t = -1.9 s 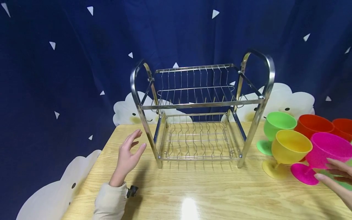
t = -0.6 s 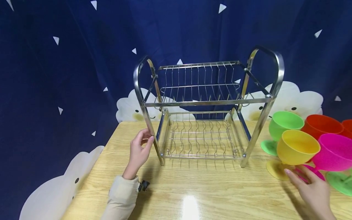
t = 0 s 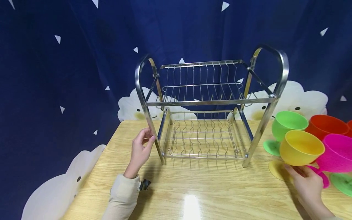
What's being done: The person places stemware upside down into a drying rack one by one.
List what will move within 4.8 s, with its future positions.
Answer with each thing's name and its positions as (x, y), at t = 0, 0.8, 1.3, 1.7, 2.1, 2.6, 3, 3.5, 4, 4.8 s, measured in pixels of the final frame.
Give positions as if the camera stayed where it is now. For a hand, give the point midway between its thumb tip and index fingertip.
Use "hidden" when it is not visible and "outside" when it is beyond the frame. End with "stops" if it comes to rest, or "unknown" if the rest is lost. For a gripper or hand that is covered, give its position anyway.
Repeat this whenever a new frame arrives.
yellow plastic goblet: (298, 153) (295, 154) (286, 152) (286, 157) (289, 161) (284, 164) (286, 164) (284, 163) (273, 161) (250, 157)
right hand: (287, 163) (284, 161) (284, 161) (282, 161) (286, 163) (289, 164) (290, 162) (288, 162) (278, 159) (253, 154)

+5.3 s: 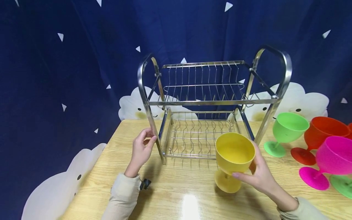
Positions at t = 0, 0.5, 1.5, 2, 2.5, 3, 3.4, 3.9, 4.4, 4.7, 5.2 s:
yellow plastic goblet: (234, 159) (225, 159) (214, 162) (212, 167) (215, 166) (209, 157) (213, 153) (222, 151) (226, 152) stops
left hand: (157, 134) (156, 138) (205, 157) (209, 165) (202, 163) (187, 155) (190, 153) (199, 154) (206, 157) (208, 157) (201, 156)
right hand: (238, 156) (229, 156) (214, 160) (211, 165) (228, 157) (257, 151) (250, 156) (238, 149) (233, 150) stops

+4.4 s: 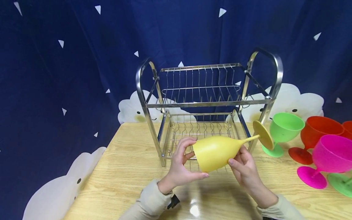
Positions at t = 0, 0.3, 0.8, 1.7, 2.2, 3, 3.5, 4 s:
yellow plastic goblet: (223, 152) (223, 151) (225, 152) (237, 156) (244, 153) (250, 135) (252, 112) (238, 77)
left hand: (203, 158) (206, 157) (198, 156) (155, 141) (153, 133) stops
right hand: (229, 150) (230, 148) (230, 150) (241, 154) (247, 149) (251, 133) (255, 112) (246, 79)

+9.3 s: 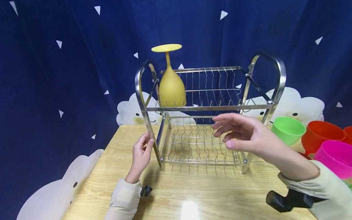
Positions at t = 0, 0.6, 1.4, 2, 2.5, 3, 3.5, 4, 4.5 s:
pink plastic goblet: (334, 159) (334, 159) (334, 159) (334, 159) (334, 159) (334, 159) (332, 165) (326, 162) (320, 162)
right hand: (219, 131) (239, 142) (276, 156) (328, 154) unknown

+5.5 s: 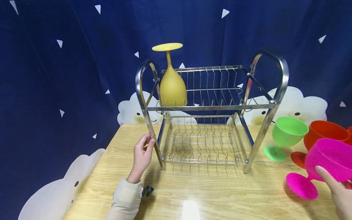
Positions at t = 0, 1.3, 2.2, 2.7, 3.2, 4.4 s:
pink plastic goblet: (326, 166) (273, 174) (232, 173) (224, 174) (219, 173) (210, 164)
left hand: (156, 137) (156, 137) (177, 149) (207, 160) (215, 166) (194, 158)
right hand: (330, 163) (278, 167) (237, 166) (229, 167) (221, 171) (257, 163)

